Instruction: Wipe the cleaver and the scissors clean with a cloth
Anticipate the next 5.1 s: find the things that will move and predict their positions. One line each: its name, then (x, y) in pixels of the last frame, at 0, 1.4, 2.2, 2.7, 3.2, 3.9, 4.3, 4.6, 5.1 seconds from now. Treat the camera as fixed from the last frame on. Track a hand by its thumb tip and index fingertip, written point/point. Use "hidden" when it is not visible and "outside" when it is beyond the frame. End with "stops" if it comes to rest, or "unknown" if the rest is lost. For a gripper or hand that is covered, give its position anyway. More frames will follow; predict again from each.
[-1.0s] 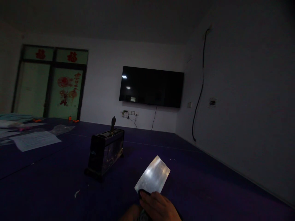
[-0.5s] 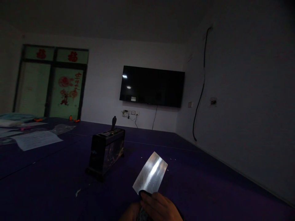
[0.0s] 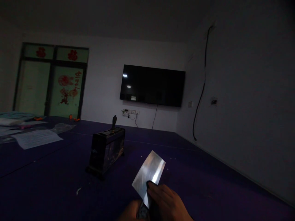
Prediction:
steel cleaver: (148, 177) hidden (159, 190) (149, 179) (149, 171) (154, 173) (153, 174) (151, 175) (147, 171)
dark cloth: (153, 203) (147, 190) (173, 195) (167, 196) (167, 194) (164, 206) (163, 207) (162, 206) (163, 200)
right hand: (159, 200)/(148, 191) (153, 207)/(144, 198) (178, 181)/(169, 168) (179, 184)/(171, 169) (174, 182)/(167, 173) (161, 184)/(156, 187) (160, 185)/(155, 186) (159, 184)/(153, 186) (171, 189)/(163, 177)

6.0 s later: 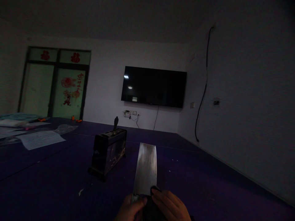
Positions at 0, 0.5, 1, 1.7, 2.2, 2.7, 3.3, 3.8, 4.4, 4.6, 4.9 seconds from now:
steel cleaver: (146, 171) (145, 172) (146, 172) (149, 175) (147, 172) (147, 172) (148, 173) (148, 173) (151, 176) (152, 177) (153, 178)
dark cloth: (153, 207) (153, 208) (155, 208) (157, 208) (154, 207) (152, 209) (152, 210) (152, 210) (159, 209) (161, 208) (166, 202)
left hand: (146, 196)/(145, 199) (146, 195)/(143, 209) (145, 198)/(142, 212) stops
right hand: (163, 209)/(152, 198) (166, 203)/(152, 193) (168, 204)/(154, 191) (169, 201)/(156, 191) (165, 205)/(154, 195) (163, 213)/(153, 199) (162, 214)/(152, 201) (161, 211)/(151, 200) (170, 201)/(157, 189) (170, 196)/(158, 184) (174, 189)/(163, 174)

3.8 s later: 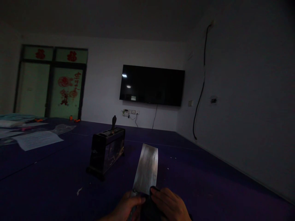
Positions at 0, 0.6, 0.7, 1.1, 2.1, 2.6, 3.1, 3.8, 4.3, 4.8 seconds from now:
steel cleaver: (146, 171) (149, 174) (150, 174) (152, 176) (152, 176) (152, 177) (151, 176) (153, 178) (151, 176) (152, 179)
dark cloth: (151, 207) (158, 206) (159, 205) (164, 198) (164, 201) (163, 202) (162, 202) (165, 197) (162, 202) (163, 200)
left hand: (145, 197)/(142, 205) (147, 202)/(143, 209) (147, 204)/(143, 212) (147, 205)/(140, 213) (147, 205)/(142, 212) (146, 206)/(143, 211) (147, 205)/(144, 211) (147, 207)/(141, 214) (147, 205)/(143, 211) (147, 208)/(142, 217)
right hand: (159, 208)/(149, 198) (168, 198)/(155, 187) (168, 193)/(156, 182) (172, 186)/(162, 172) (172, 189)/(160, 177) (171, 190)/(160, 179) (171, 191)/(159, 180) (175, 186)/(163, 170) (171, 192)/(159, 181) (172, 187)/(161, 173)

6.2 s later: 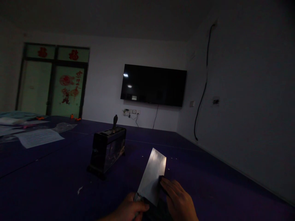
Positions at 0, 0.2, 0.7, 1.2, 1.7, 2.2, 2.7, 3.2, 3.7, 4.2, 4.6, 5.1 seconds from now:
steel cleaver: (152, 177) (153, 177) (154, 182) (152, 177) (152, 178) (152, 178) (153, 180) (152, 178) (152, 179) (152, 179) (153, 180) (155, 184)
dark cloth: (162, 203) (162, 203) (166, 200) (162, 203) (164, 200) (162, 205) (163, 201) (163, 203) (164, 203) (162, 204) (166, 201) (169, 198)
left hand: (149, 205)/(144, 211) (149, 205)/(144, 207) (149, 211)/(141, 214) (147, 206)/(144, 210) (148, 208)/(141, 216) (148, 207)/(145, 211) (146, 208)/(142, 215) (147, 208)/(143, 215) (147, 209)/(143, 215) (147, 206)/(143, 213) (148, 209)/(142, 215) (150, 212)/(140, 217)
right hand: (172, 194)/(159, 183) (172, 196)/(159, 186) (176, 187)/(165, 174) (172, 195)/(160, 184) (173, 189)/(162, 176) (170, 195)/(159, 186) (171, 190)/(161, 177) (171, 192)/(161, 182) (172, 189)/(162, 177) (170, 194)/(160, 184) (174, 187)/(164, 173) (178, 185)/(169, 167)

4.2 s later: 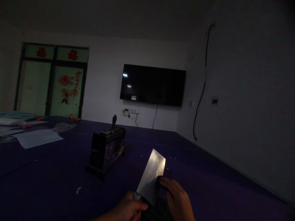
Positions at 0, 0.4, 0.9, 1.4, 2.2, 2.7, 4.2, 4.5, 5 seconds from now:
steel cleaver: (151, 177) (153, 179) (154, 182) (152, 178) (150, 175) (151, 175) (154, 179) (158, 183) (158, 182)
dark cloth: (161, 203) (165, 200) (168, 197) (162, 199) (149, 203) (149, 204) (147, 197) (153, 197) (147, 197)
left hand: (146, 205)/(142, 211) (148, 207)/(141, 214) (149, 211)/(140, 215) (147, 207)/(140, 215) (148, 201)/(143, 203) (147, 202)/(143, 204) (146, 211)/(144, 203) (147, 214)/(146, 205) (149, 216)/(145, 208)
right hand: (169, 192)/(159, 183) (173, 186)/(163, 172) (178, 183)/(168, 166) (173, 190)/(160, 172) (155, 204)/(146, 195) (156, 204)/(147, 196) (151, 206)/(143, 195) (159, 199)/(147, 188) (153, 204)/(144, 194)

